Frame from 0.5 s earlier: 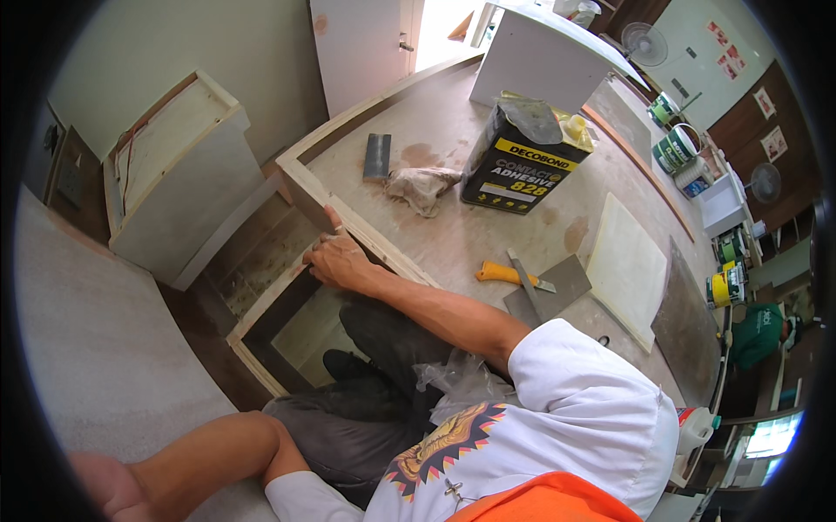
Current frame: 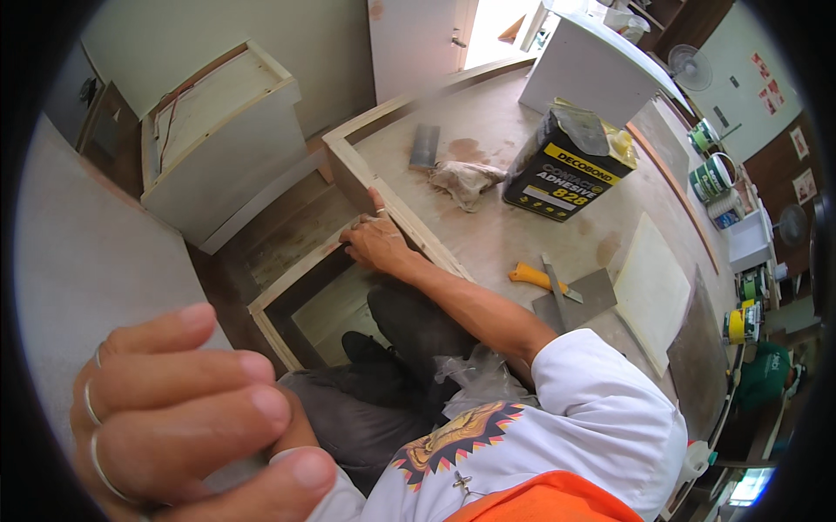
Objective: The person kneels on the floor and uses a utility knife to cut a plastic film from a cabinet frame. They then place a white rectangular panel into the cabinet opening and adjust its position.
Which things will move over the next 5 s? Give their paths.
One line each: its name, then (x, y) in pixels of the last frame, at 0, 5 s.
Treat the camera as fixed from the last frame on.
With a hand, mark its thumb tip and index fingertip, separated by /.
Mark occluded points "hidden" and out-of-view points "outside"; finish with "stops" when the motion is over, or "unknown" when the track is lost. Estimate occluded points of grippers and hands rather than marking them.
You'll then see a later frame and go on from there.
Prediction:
right hand: (353, 245)/(348, 243) (348, 227)/(342, 222)

